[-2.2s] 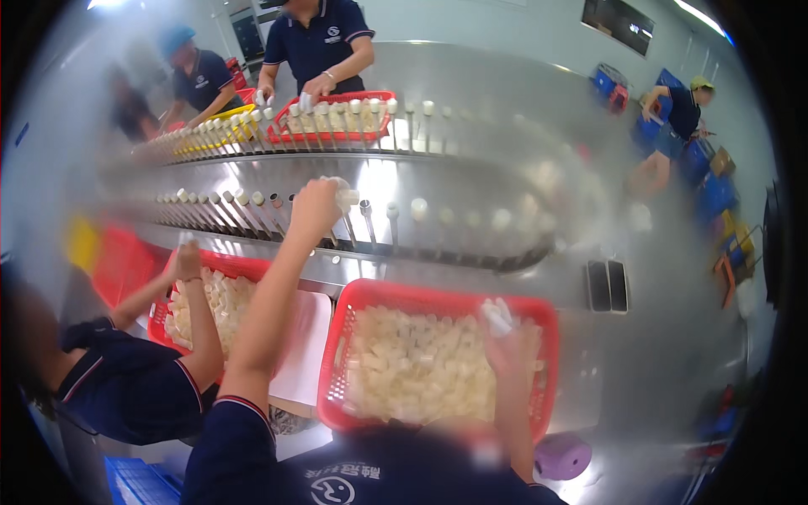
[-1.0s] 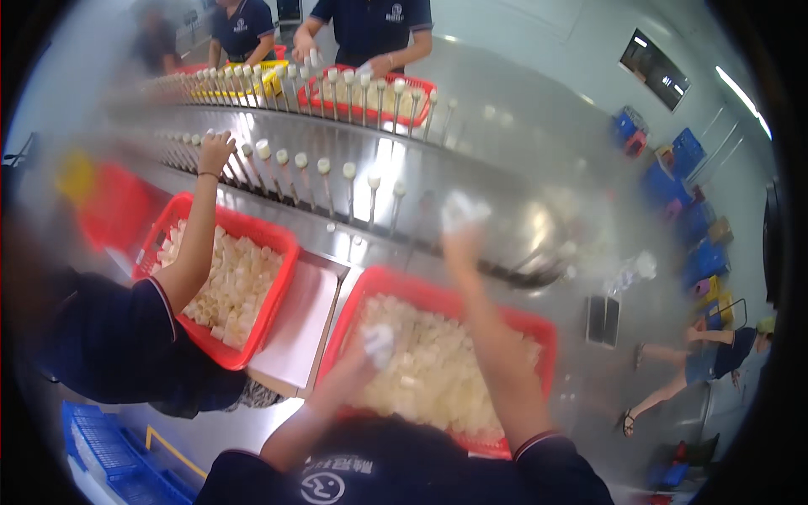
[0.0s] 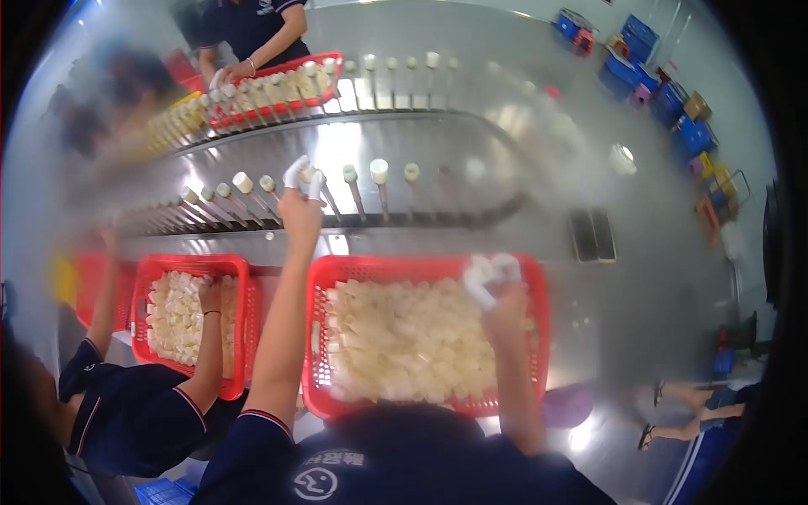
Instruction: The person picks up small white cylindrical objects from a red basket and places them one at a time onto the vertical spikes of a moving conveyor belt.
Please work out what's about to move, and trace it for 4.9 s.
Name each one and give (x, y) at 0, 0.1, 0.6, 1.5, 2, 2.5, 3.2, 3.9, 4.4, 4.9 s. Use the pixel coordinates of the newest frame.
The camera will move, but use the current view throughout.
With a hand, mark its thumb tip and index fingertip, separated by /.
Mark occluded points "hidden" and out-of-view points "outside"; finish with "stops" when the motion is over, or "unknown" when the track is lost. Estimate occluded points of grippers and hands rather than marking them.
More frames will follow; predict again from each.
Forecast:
handful of small white plastic caps: (307, 174) (312, 169) (380, 178) (280, 217) (340, 183) hidden hidden hidden hidden hidden
handful of small white plastic caps: (487, 271) (478, 264) (421, 167) hidden hidden hidden hidden hidden hidden hidden
handful of small white plastic caps: hidden hidden hidden hidden hidden hidden (507, 306) (500, 288) (414, 140) (464, 212)
handful of small white plastic caps: hidden hidden hidden hidden hidden hidden (533, 288) (532, 284) (523, 259) (541, 149)
left hand: (319, 175)/(307, 162) (327, 175)/(314, 162) (381, 207)/(372, 186) (307, 225)/(296, 210) (353, 182)/(338, 163) (459, 226)/(448, 213) (509, 285)/(515, 281) (507, 291)/(503, 274) (424, 153)/(408, 142) (471, 213)/(463, 204)
right hand: (467, 286)/(488, 267) (458, 280)/(480, 257) (417, 173)/(421, 154) (431, 332)/(436, 320) (447, 340)/(448, 329) (477, 322)/(480, 320) (529, 300)/(520, 278) (523, 292)/(517, 274) (520, 257)/(517, 249) (529, 153)/(536, 140)

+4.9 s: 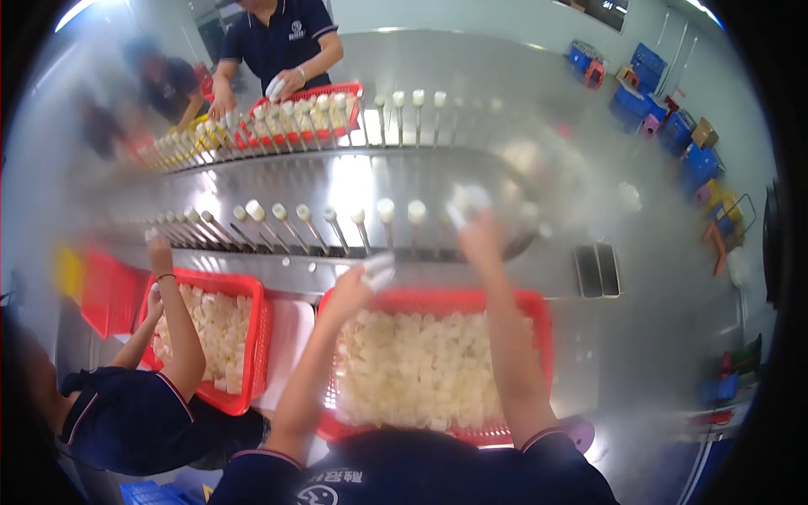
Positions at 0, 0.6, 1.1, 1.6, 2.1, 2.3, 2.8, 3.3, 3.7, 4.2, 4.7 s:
handful of small white plastic caps: (377, 271) (340, 311) (317, 198) (394, 288) (343, 296) (309, 275) (305, 199) hidden hidden hidden hidden
handful of small white plastic caps: (468, 203) (498, 302) (464, 306) (374, 190) (391, 200) hidden hidden hidden hidden hidden hidden
handful of small white plastic caps: hidden hidden hidden hidden hidden hidden hidden (477, 355) (507, 342) (497, 386) (512, 405)
handful of small white plastic caps: hidden hidden hidden hidden hidden hidden hidden hidden hidden (457, 394) (394, 294)
left hand: (382, 273)/(380, 262) (319, 288)/(344, 302) (326, 197)/(314, 206) (400, 287)/(397, 277) (355, 306)/(349, 290) (324, 280)/(311, 267) (310, 197)/(298, 204) (442, 340)/(439, 329) (461, 361)/(456, 355) (463, 399)/(470, 395) (401, 299)/(396, 290)
right hand: (453, 209)/(464, 194) (499, 281)/(498, 283) (462, 302)/(463, 295) (369, 207)/(375, 199) (401, 209)/(400, 203) (414, 241)/(412, 229) (422, 372)/(424, 364) (472, 361)/(470, 352) (520, 331)/(495, 334) (498, 393)/(488, 387) (511, 418)/(502, 409)

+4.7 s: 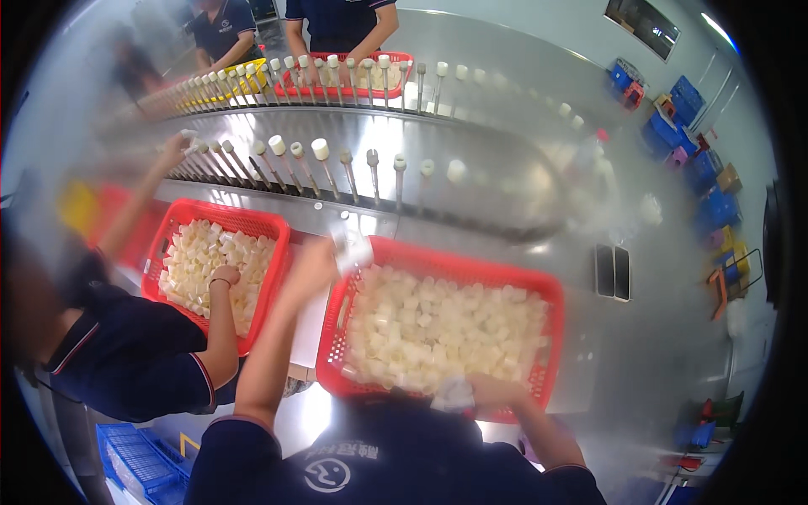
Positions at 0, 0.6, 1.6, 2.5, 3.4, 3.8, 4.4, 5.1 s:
handful of small white plastic caps: (452, 394) (481, 348) (591, 227) (539, 296) (600, 297) (593, 267) (593, 210) hidden
handful of small white plastic caps: (351, 250) (403, 138) (421, 163) hidden hidden hidden hidden hidden
handful of small white plastic caps: hidden hidden hidden (522, 305) (508, 176) (526, 186) (503, 280) (483, 203)
left hand: (356, 256)/(355, 247) (415, 156)/(406, 150) (431, 169)/(426, 156) (533, 308)/(533, 295) (511, 186)/(517, 169) (523, 200)/(537, 187) (502, 262)/(508, 264) (495, 207)/(487, 189)
right hand: (446, 408)/(442, 396) (497, 334)/(476, 330) (582, 226)/(586, 218) (532, 307)/(544, 273) (601, 299)/(600, 290) (589, 270)/(594, 260) (585, 212)/(592, 201) (585, 303)/(578, 302)

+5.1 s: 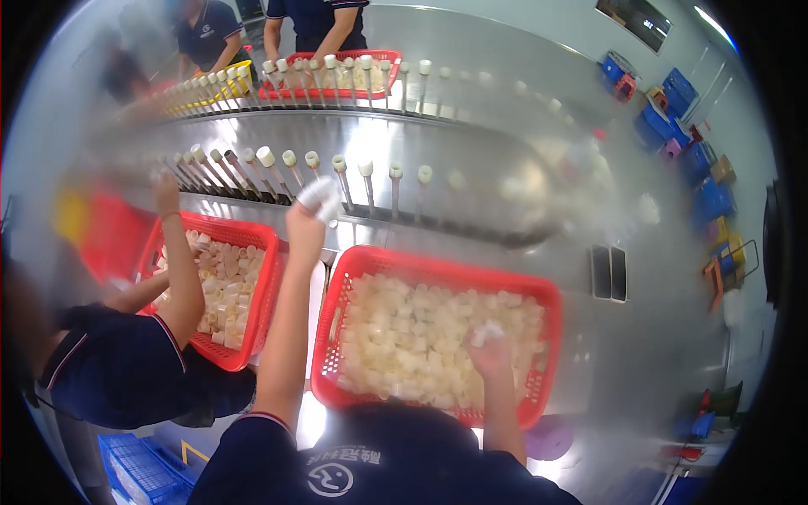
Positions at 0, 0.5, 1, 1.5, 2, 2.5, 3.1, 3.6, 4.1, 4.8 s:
handful of small white plastic caps: (323, 197) (396, 166) hidden hidden hidden hidden hidden hidden hidden hidden
handful of small white plastic caps: (486, 335) (485, 274) (418, 163) hidden hidden hidden hidden hidden hidden hidden
handful of small white plastic caps: hidden hidden hidden (415, 311) (396, 297) (347, 160) (390, 287) (326, 290) (323, 148) hidden
handful of small white plastic caps: hidden hidden hidden hidden (487, 358) (473, 350) (428, 158) hidden hidden hidden
left hand: (337, 200)/(331, 180) (395, 180)/(401, 163) (402, 337)/(401, 331) (407, 322)/(417, 311) (388, 292)/(398, 278) (364, 161)/(353, 150) (400, 289)/(388, 257) (344, 307)/(333, 281) (325, 149)/(322, 141) (439, 303)/(444, 283)
right hand: (500, 316)/(492, 314) (479, 272)/(489, 248) (431, 164)/(427, 158) (522, 285)/(524, 273) (472, 361)/(481, 348) (464, 347)/(468, 341) (443, 165)/(442, 159) (431, 267)/(428, 242) (433, 333)/(436, 326) (447, 335)/(446, 334)

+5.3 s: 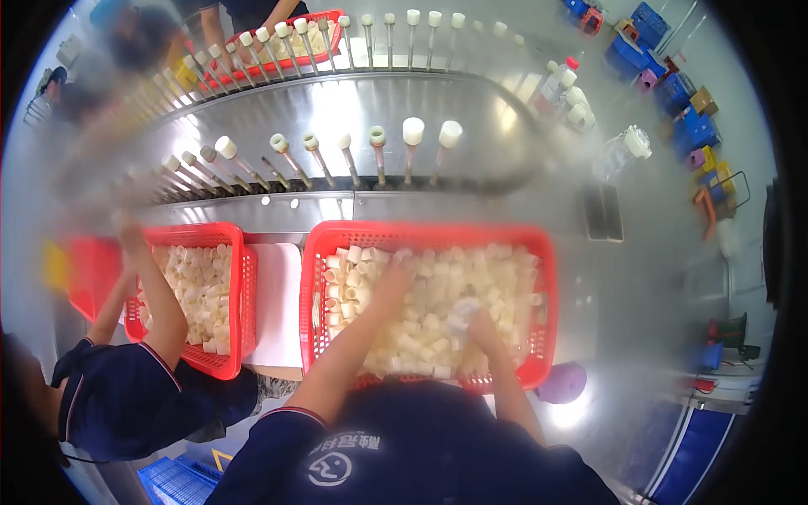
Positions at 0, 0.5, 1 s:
handful of small white plastic caps: (463, 314) (469, 307) (452, 298)
handful of small white plastic caps: hidden (390, 299) (279, 211)
left hand: (409, 275)/(413, 262) (400, 298)/(405, 296) (293, 202)/(285, 193)
right hand: (447, 325)/(451, 312) (490, 289)/(471, 284) (466, 297)/(459, 281)

